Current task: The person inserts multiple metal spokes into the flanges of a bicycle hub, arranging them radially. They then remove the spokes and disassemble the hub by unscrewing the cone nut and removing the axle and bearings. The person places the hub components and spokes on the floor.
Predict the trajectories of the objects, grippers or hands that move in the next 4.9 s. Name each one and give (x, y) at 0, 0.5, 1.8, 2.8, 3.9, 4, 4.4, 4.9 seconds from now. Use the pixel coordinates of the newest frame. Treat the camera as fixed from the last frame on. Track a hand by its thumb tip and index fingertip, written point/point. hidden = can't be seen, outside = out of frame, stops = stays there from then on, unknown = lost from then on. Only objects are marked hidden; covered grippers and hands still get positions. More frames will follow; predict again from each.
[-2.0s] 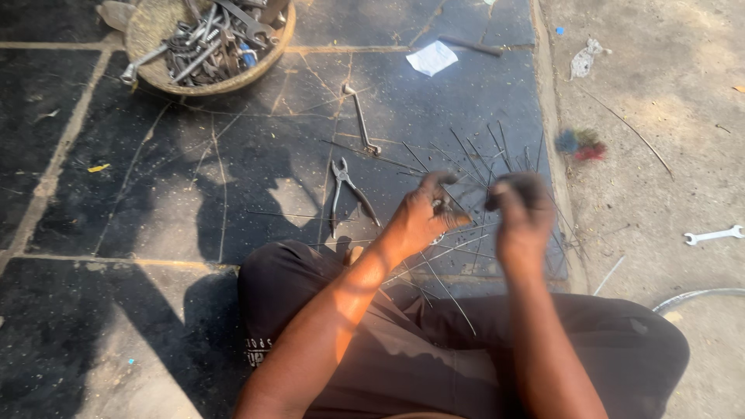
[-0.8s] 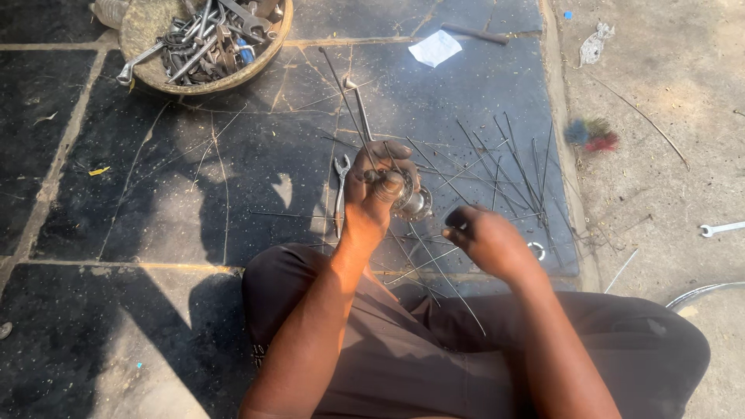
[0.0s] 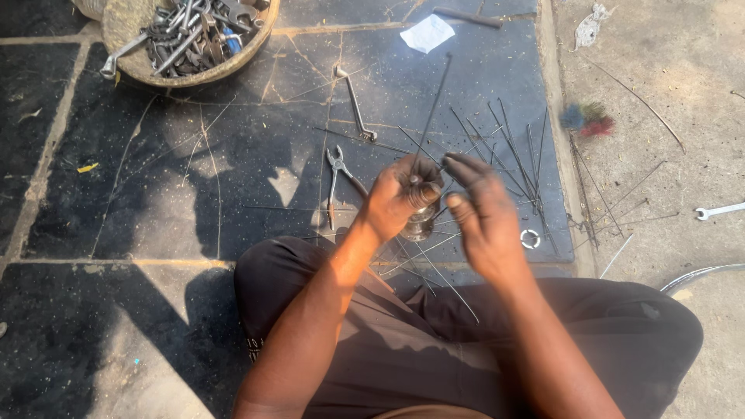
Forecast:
silver bicycle hub: (419, 209) (412, 200) (391, 194) (434, 217) (415, 233) (413, 232) (411, 239) (411, 240)
thin metal spoke: hidden hidden hidden hidden hidden (500, 165) (490, 171) (719, 191)
left hand: (437, 190)/(435, 183) (409, 167)/(413, 167) (331, 155)/(383, 156) (435, 195)/(454, 200) (436, 213)/(445, 207) (431, 210)/(438, 209) (426, 211)/(443, 208) (430, 213)/(441, 219)
right hand: (447, 200)/(453, 165) (439, 207)/(443, 166) (424, 224)/(416, 213) (573, 204)/(560, 202) (570, 168)/(580, 146) (562, 170)/(561, 147) (492, 196)/(478, 183) (715, 180)/(691, 166)

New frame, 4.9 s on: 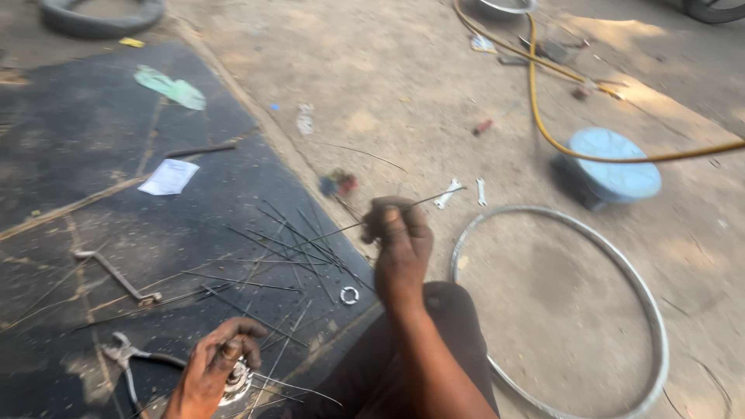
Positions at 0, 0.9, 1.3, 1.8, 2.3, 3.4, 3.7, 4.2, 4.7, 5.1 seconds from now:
silver bicycle hub: (234, 378) (228, 308) (155, 324) (187, 312) (239, 318) (188, 326) (201, 320) (224, 301) (236, 296) (234, 293)
thin metal spoke: hidden (247, 256) (233, 310) (231, 322) (319, 245) hidden hidden hidden hidden hidden
left hand: (232, 343)/(257, 334) (190, 305)/(203, 284) (144, 314)/(130, 297) (211, 303)/(182, 281) (243, 326)/(219, 276) (146, 334)/(149, 300) (122, 333)/(159, 288) (174, 331)/(159, 317) (179, 327)/(170, 315) (184, 323)/(180, 311)
right hand: (382, 208)/(370, 204) (215, 355)/(233, 294) (245, 324)/(242, 317) (235, 325)/(239, 312) (331, 230)/(329, 241) (242, 337)/(251, 328) (259, 309)/(252, 324) (276, 280)/(258, 298) (289, 265)/(292, 294) (277, 280)/(268, 272)

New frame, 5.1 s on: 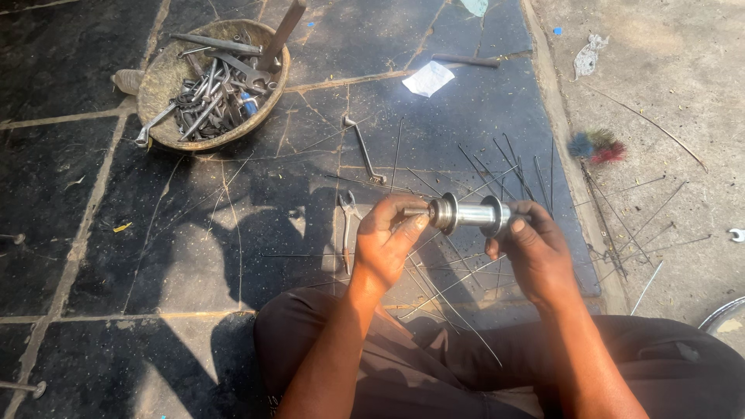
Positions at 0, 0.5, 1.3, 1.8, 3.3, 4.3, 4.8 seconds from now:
silver bicycle hub: (469, 214) (473, 222) (449, 214) (458, 223) (446, 208) (458, 226) (462, 229)
left hand: (422, 218)/(422, 206) (422, 216)/(424, 222) (403, 199)/(411, 212) (413, 209)/(421, 225) (388, 203)/(399, 215) (398, 206)/(405, 226) (402, 209)/(408, 229)
right hand: (516, 223)/(502, 210) (517, 219)/(497, 212) (491, 240)/(497, 204) (519, 216)/(480, 244) (491, 255)/(482, 231) (473, 274)/(496, 236) (481, 271)/(500, 241)

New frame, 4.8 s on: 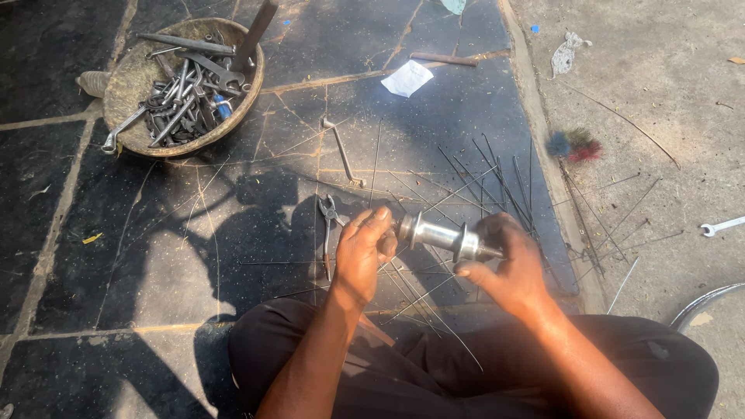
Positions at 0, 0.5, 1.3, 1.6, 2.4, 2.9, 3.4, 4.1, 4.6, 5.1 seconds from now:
silver bicycle hub: (438, 235) (356, 194) (246, 174) (275, 203) (226, 183) stops
bunch of metal spokes: (491, 184) (491, 184) (491, 184) (491, 184) (491, 184) (491, 184) (491, 184) (491, 184) (444, 218) (447, 215)
thin metal spoke: hidden hidden hidden hidden hidden hidden (206, 168) (370, 180) (371, 191) (376, 203)
left hand: (381, 213)/(387, 233) (321, 189)/(322, 197) (203, 186)/(220, 190) (248, 176)/(251, 186) (284, 208)/(271, 197) (298, 273)/(293, 257) (222, 184)/(227, 193) (388, 203)/(398, 204) (391, 208)/(401, 208) (393, 214)/(402, 214)
right hand: (460, 273)/(479, 243) (475, 237)/(483, 237) (474, 261)/(462, 256) (469, 257)/(461, 255) (468, 234)/(463, 228) (460, 239)/(468, 238) (423, 273)/(432, 258) (527, 211)/(548, 204) (491, 218)/(500, 211) (629, 219)/(640, 240)

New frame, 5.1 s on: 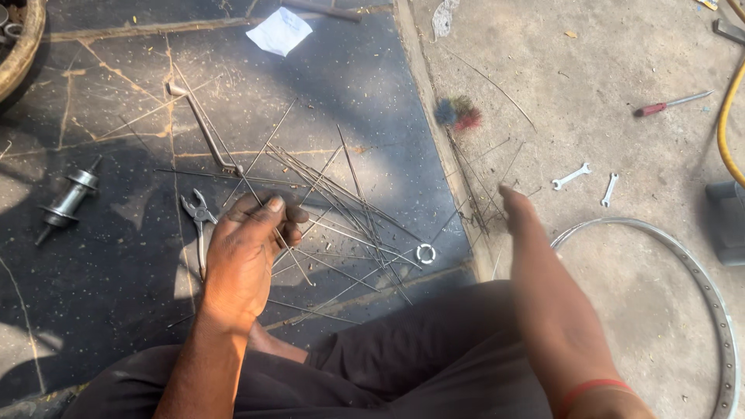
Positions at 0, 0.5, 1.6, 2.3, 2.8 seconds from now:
bunch of metal spokes: (343, 200) (343, 200) (343, 200) (256, 166) (278, 159)
thin metal spoke: (250, 192) (259, 189) (290, 153) hidden hidden
left hand: (275, 204)/(286, 203) (284, 212)/(297, 211) (310, 184)/(316, 184) (299, 167)/(302, 167) (316, 172)/(324, 170)
right hand: (496, 175)/(503, 193) (458, 165)/(480, 162) (450, 128)/(444, 128) (326, 209)/(331, 185) (382, 180)/(340, 181)

